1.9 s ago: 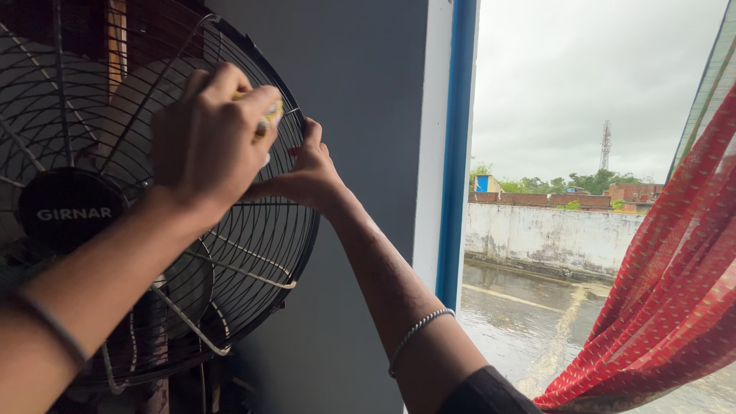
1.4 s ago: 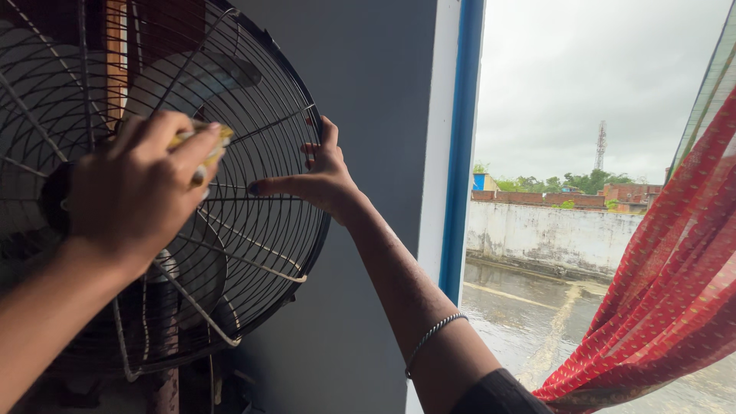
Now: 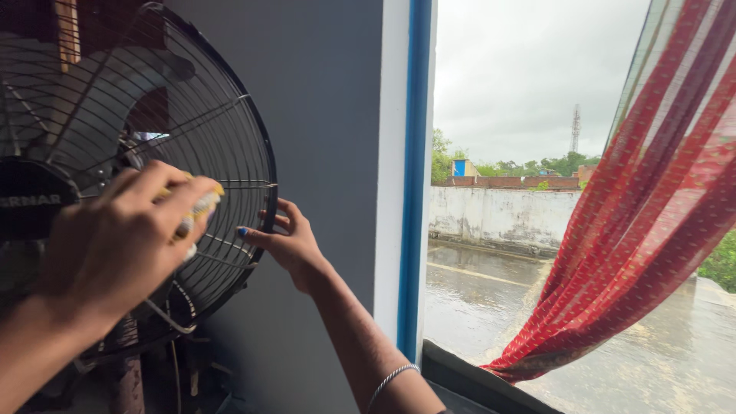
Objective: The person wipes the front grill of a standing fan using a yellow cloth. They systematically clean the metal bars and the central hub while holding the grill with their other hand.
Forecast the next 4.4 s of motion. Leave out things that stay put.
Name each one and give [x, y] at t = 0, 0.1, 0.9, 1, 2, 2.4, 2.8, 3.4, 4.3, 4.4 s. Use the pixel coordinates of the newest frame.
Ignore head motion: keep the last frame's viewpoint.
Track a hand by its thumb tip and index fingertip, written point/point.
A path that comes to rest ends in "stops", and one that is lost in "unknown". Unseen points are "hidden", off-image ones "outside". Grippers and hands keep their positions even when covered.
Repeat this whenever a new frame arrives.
yellow and white cloth: [195, 213] [227, 222] [270, 241] [276, 239] [288, 207] [262, 255] [269, 233] [270, 263] [253, 245] [257, 227]
left hand: [200, 218]/[205, 188] [236, 235]/[247, 205] [266, 258]/[271, 250] [270, 245]/[279, 234] [287, 211]/[291, 198] [269, 273]/[264, 269] [270, 238]/[280, 235] [264, 271]/[269, 263] [250, 251]/[261, 241] [250, 240]/[268, 224]
right hand: [244, 233]/[270, 200] [250, 238]/[269, 201] [329, 216]/[265, 218] [330, 215]/[263, 219] [321, 209]/[264, 218] [294, 207]/[260, 230] [288, 207]/[263, 227] [309, 224]/[265, 235] [277, 214]/[253, 231] [279, 214]/[255, 227]

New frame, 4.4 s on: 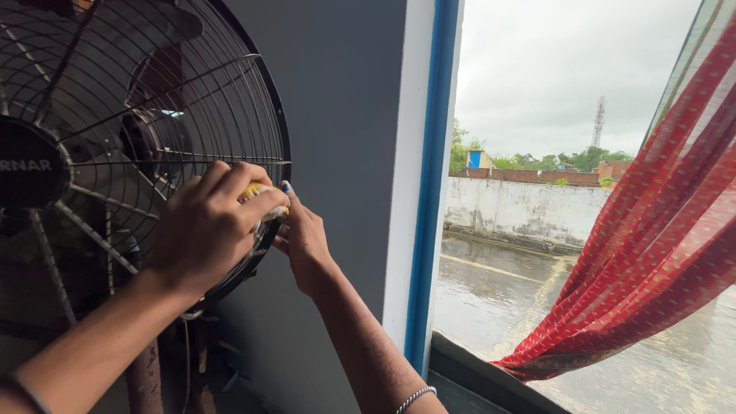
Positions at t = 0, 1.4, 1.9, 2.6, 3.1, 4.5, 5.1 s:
yellow and white cloth: [265, 200] [242, 238] [237, 179] [240, 175] [229, 243] [208, 216] [196, 204]
left hand: [257, 214]/[277, 198] [228, 250]/[235, 240] [230, 183]/[242, 175] [236, 172]/[252, 161] [204, 255]/[234, 219] [204, 208]/[211, 192] [186, 207]/[206, 180]
right hand: [290, 189]/[264, 203] [283, 193]/[264, 206] [281, 188]/[264, 210] [272, 196]/[260, 215] [273, 197]/[267, 215] [249, 182]/[253, 187] [228, 191]/[256, 200]

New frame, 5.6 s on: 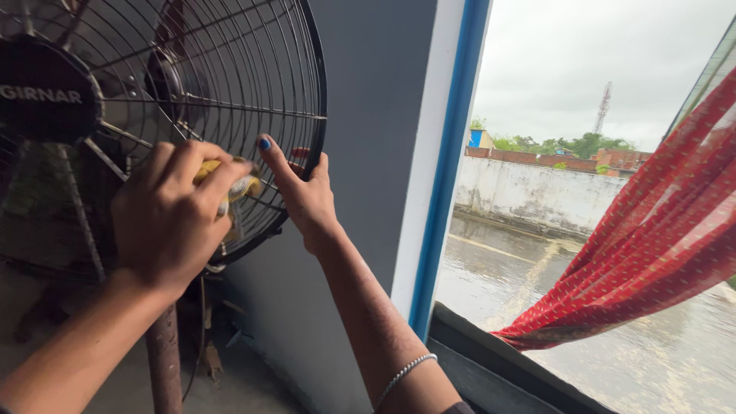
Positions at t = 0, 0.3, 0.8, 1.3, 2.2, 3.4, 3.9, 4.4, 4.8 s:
yellow and white cloth: [232, 184] [245, 143] [228, 172] [225, 187] [209, 182] [217, 168] [229, 126] [220, 164] [219, 174]
left hand: [221, 194]/[241, 167] [232, 134]/[248, 104] [214, 157]/[232, 131] [205, 192]/[217, 162] [195, 180]/[211, 163] [194, 193]/[213, 165] [205, 118]/[227, 96] [200, 176]/[219, 153] [208, 169]/[219, 149]
right hand: [264, 145]/[287, 161] [264, 148]/[289, 158] [254, 173]/[291, 157] [261, 151]/[276, 172] [251, 148]/[279, 183] [249, 152]/[280, 167] [261, 93]/[312, 110] [256, 99]/[308, 109] [253, 102]/[307, 109]

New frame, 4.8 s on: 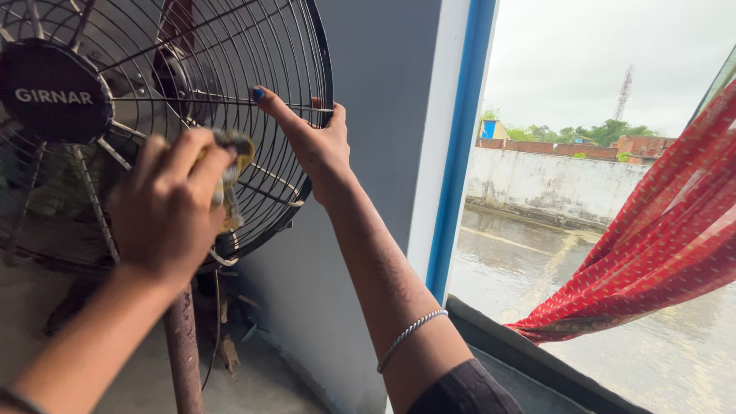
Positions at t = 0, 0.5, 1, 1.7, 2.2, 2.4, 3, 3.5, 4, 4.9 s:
yellow and white cloth: [230, 170] [211, 121] [201, 163] [203, 172] [208, 111] [259, 116] [183, 118] [295, 120] [247, 115] [289, 121]
left hand: [220, 166]/[230, 147] [195, 123]/[211, 95] [187, 166]/[208, 131] [187, 179]/[211, 149] [188, 113]/[204, 60] [246, 122]/[260, 82] [167, 118]/[173, 76] [278, 112]/[282, 88] [230, 115]/[239, 73] [275, 141]/[287, 83]
right hand: [260, 100]/[313, 105] [260, 98]/[315, 107] [258, 98]/[313, 106] [258, 97]/[316, 106] [288, 96]/[319, 93] [287, 98]/[316, 92] [306, 106]/[316, 98] [330, 101]/[305, 110] [335, 102]/[319, 104] [327, 104]/[314, 102]

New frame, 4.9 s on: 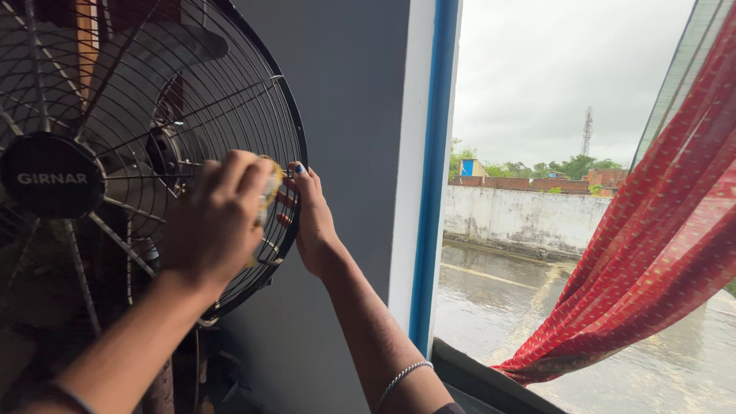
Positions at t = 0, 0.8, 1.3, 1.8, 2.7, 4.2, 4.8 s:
yellow and white cloth: [268, 195] [240, 197] [302, 181] [156, 208] [232, 203] [202, 246] [227, 257]
left hand: [256, 213]/[265, 164] [226, 207]/[233, 163] [287, 189]/[297, 165] [130, 208]/[138, 163] [221, 181]/[221, 154] [202, 251]/[205, 233] [220, 270]/[231, 241]
right hand: [302, 173]/[290, 169] [303, 173]/[294, 168] [314, 170]/[283, 176] [299, 174]/[289, 172] [312, 170]/[289, 169] [247, 233]/[264, 223] [250, 236]/[269, 224]

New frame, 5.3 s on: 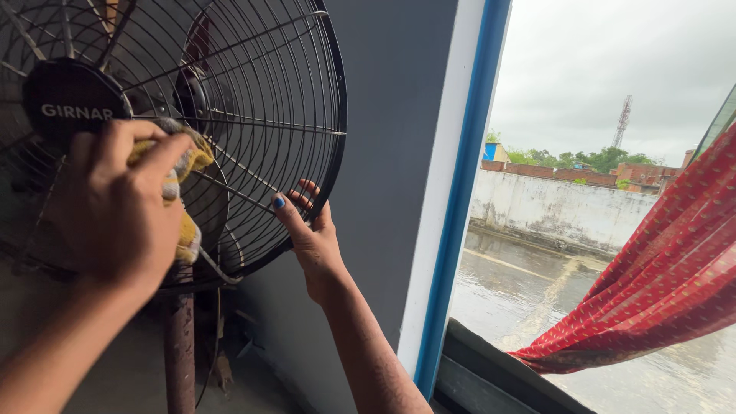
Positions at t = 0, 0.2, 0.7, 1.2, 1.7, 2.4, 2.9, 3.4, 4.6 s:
yellow and white cloth: [184, 178] [209, 179] [196, 191] [264, 210] [156, 181] [251, 217] [182, 200] [216, 212] [226, 235]
left hand: [165, 172]/[184, 138] [201, 199]/[216, 164] [184, 174]/[194, 156] [256, 218]/[260, 183] [132, 170]/[146, 136] [240, 226]/[247, 187] [178, 210]/[175, 159] [207, 201]/[203, 183] [211, 194]/[203, 168]
right hand: [280, 201]/[306, 186] [280, 202]/[307, 187] [278, 199]/[302, 186] [283, 197]/[304, 185] [279, 203]/[304, 186] [280, 203]/[301, 188] [280, 205]/[308, 188] [281, 203]/[306, 186] [302, 198]/[307, 184]

